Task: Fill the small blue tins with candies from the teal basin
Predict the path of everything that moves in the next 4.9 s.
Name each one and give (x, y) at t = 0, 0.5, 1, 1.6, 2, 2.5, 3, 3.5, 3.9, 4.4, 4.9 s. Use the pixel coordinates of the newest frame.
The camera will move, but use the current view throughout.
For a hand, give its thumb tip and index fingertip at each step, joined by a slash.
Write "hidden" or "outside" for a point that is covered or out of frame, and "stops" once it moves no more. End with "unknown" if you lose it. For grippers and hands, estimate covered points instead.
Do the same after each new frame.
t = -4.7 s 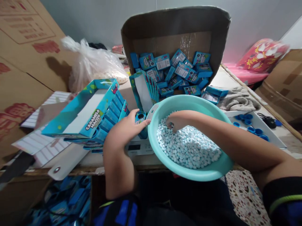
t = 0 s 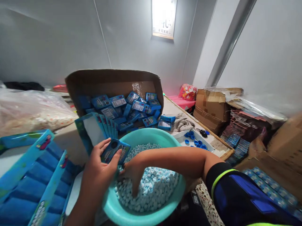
small blue candy tin: (115, 153) (120, 154) (120, 155) (123, 156) (132, 160) (131, 161) (130, 157) (129, 156) stops
handful of blue and white candies: hidden hidden (130, 180) (130, 144) (128, 141) (127, 141) (128, 139) stops
left hand: (121, 150)/(108, 140) (122, 153)/(114, 142) (122, 154)/(112, 143) (126, 156)/(119, 144) (134, 168)/(135, 153) (131, 170)/(131, 152) (133, 162)/(129, 149) (132, 161)/(127, 149) (131, 161)/(127, 149) stops

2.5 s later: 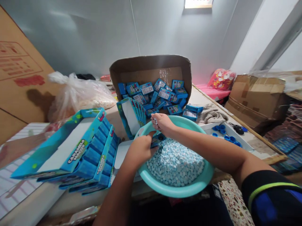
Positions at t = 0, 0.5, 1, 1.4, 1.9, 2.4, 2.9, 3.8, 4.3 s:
small blue candy tin: (156, 140) (155, 137) (155, 135) (155, 135) (154, 134) (154, 134) (153, 134) (152, 133) (149, 129)
left hand: (157, 147)/(157, 133) (159, 140)/(156, 130) (159, 139)/(154, 129) (158, 139)/(154, 129) (156, 138)/(153, 128) (157, 138)/(153, 128) (156, 138)/(152, 128) (154, 136)/(150, 128) (150, 131)/(142, 121)
right hand: (151, 115)/(154, 119) (151, 112)/(156, 117) (152, 113)/(156, 117) (153, 113)/(156, 118) (153, 112)/(156, 117) (152, 113)/(154, 118) (152, 113)/(153, 119) (151, 117)/(150, 120) (154, 109)/(150, 115)

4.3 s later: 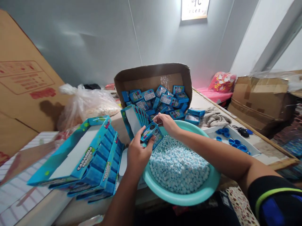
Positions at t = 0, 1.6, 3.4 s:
small blue candy tin: (152, 135) (127, 158) (127, 158)
left hand: (153, 137)/(145, 127) (198, 188)/(193, 177) unknown
right hand: (156, 115)/(153, 121) (160, 155)/(158, 150) (129, 165)/(116, 151)

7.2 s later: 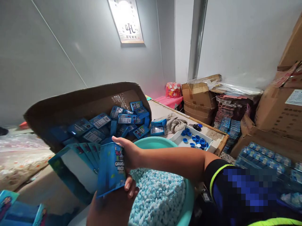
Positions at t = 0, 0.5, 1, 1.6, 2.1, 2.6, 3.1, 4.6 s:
small blue candy tin: (112, 168) (108, 174) (71, 221) outside outside stops
right hand: (112, 138)/(105, 147) (97, 157)/(107, 161) (73, 213)/(80, 192) outside (105, 201)/(111, 200) (140, 203)/(135, 198) (139, 205)/(134, 199) (114, 190)/(121, 191)

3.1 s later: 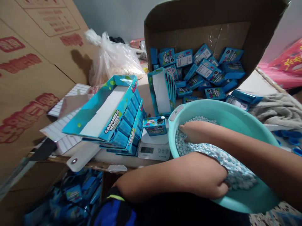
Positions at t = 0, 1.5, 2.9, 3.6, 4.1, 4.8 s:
small blue candy tin: (155, 126) (155, 126) (188, 79) (195, 72) (191, 75) (194, 85)
left hand: (229, 188)/(216, 186) (234, 192)/(218, 185) (228, 175)/(223, 177) (225, 177)/(218, 177) (229, 182)/(221, 180) (230, 184)/(222, 181)
right hand: (188, 140)/(183, 133) (182, 117)/(184, 122) (194, 89)/(195, 77) (211, 76)/(189, 79) (204, 81)/(187, 80) (205, 74)/(186, 86)

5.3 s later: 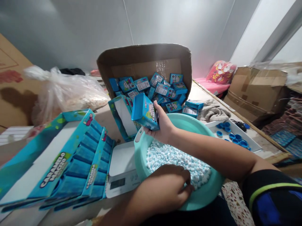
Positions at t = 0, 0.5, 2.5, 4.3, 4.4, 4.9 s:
small blue candy tin: (145, 112) (140, 117) (137, 117) (122, 154) stops
left hand: (192, 188)/(189, 188) (191, 188)/(188, 191) (191, 182)/(189, 185) (195, 196)/(190, 192) (195, 196)/(189, 193) (198, 196)/(192, 189)
right hand: (151, 100)/(143, 110) (142, 104)/(140, 110) (144, 109)/(138, 109) (160, 167)/(155, 161) (162, 165)/(158, 162) (156, 151)/(157, 151)

